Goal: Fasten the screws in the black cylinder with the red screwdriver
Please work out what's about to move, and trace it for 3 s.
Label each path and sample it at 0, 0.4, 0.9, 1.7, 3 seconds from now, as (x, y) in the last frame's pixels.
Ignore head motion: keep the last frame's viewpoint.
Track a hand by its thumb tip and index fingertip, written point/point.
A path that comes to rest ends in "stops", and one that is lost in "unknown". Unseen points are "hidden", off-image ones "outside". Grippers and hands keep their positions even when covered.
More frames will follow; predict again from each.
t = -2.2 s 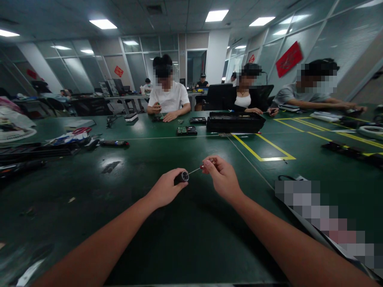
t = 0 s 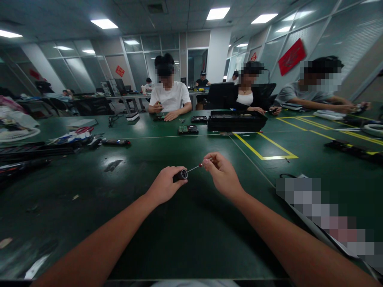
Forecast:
red screwdriver: (201, 165) (209, 163) (202, 166) (207, 162) (209, 160)
black cylinder: (180, 175) (182, 176) (183, 178) (174, 166) (189, 177)
small round end cap: (184, 174) (186, 174) (188, 176) (196, 184) hidden
left hand: (186, 181)/(188, 172) (186, 181)/(189, 170) (188, 183)/(190, 171) (180, 169)/(180, 161) (195, 180)/(197, 178)
right hand: (205, 159)/(204, 160) (215, 153)/(212, 158) (205, 160)/(203, 163) (206, 158)/(206, 156) (208, 157)/(207, 156)

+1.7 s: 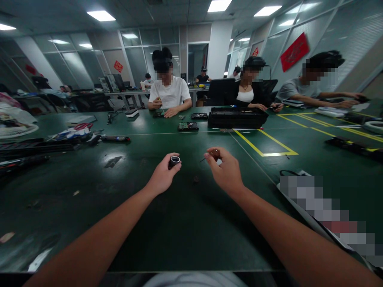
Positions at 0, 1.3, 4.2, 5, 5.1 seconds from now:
black cylinder: (174, 162) (188, 173) hidden hidden hidden
black cylinder: hidden hidden (61, 168) (186, 174) (186, 174)
left hand: (180, 165)/(180, 157) (195, 176)/(197, 174) (61, 161)/(72, 164) (191, 179)/(194, 173) (192, 178)/(195, 171)
right hand: (206, 154)/(206, 152) (208, 153)/(207, 152) (205, 153)/(204, 160) stops

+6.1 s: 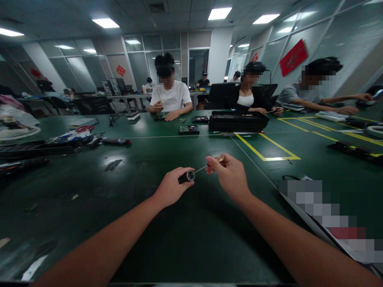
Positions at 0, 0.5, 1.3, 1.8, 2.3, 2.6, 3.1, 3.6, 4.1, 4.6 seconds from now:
right hand: (207, 157)/(210, 164) (210, 155)/(209, 163) (211, 160)/(205, 157) (210, 162)/(204, 156) (211, 156)/(210, 159) (217, 152)/(214, 158) (208, 156)/(209, 164) (210, 158)/(204, 162) (210, 160)/(206, 154) (215, 153)/(212, 158)

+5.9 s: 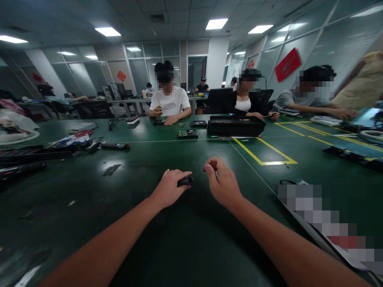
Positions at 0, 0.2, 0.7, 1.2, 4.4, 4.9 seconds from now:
red screwdriver: (205, 169) (206, 168) (214, 156) (216, 154) (208, 159) (208, 159)
black cylinder: (185, 181) (184, 180) (180, 170) hidden hidden hidden
small round end cap: (191, 179) (195, 181) (210, 185) (210, 184) hidden hidden
left hand: (190, 186)/(192, 173) (188, 185)/(191, 173) (186, 173)/(186, 165) (212, 188)/(211, 181) unknown
right hand: (207, 164)/(205, 167) (208, 164)/(206, 166) (216, 157)/(214, 152) (219, 156)/(217, 152) (211, 159)/(209, 156) (211, 159)/(209, 156)

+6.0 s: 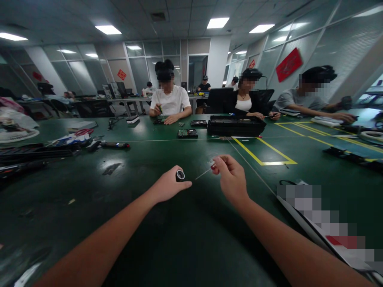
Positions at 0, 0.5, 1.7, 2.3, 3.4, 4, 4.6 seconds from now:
red screwdriver: (212, 167) (201, 170) (202, 172) (200, 175) (200, 173) (205, 168) (203, 170)
left hand: (190, 181)/(184, 178) (185, 183)/(186, 177) (185, 184)/(187, 176) (185, 184)/(187, 173) stops
right hand: (215, 158)/(211, 164) (203, 167)/(201, 167) (205, 161)/(212, 180) (197, 172)/(206, 182) (202, 171)/(201, 165) (211, 161)/(207, 164) (206, 166)/(204, 168)

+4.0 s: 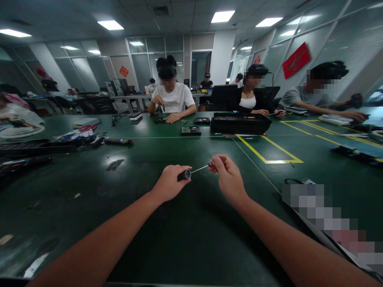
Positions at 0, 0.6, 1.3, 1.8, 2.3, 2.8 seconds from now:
red screwdriver: (209, 165) (208, 167) (205, 169) (210, 167) (215, 161) (216, 160)
small round end cap: (188, 174) (189, 175) (190, 177) (206, 182) (206, 182) hidden
left hand: (190, 179)/(193, 169) (190, 181)/(193, 169) (190, 184)/(194, 172) (190, 181)/(191, 172) (194, 174)/(190, 170) (211, 185)/(209, 182)
right hand: (216, 158)/(212, 161) (212, 163)/(209, 164) (209, 165)/(207, 168) (212, 162)/(210, 165) (219, 157)/(216, 158) (220, 157)/(217, 157)

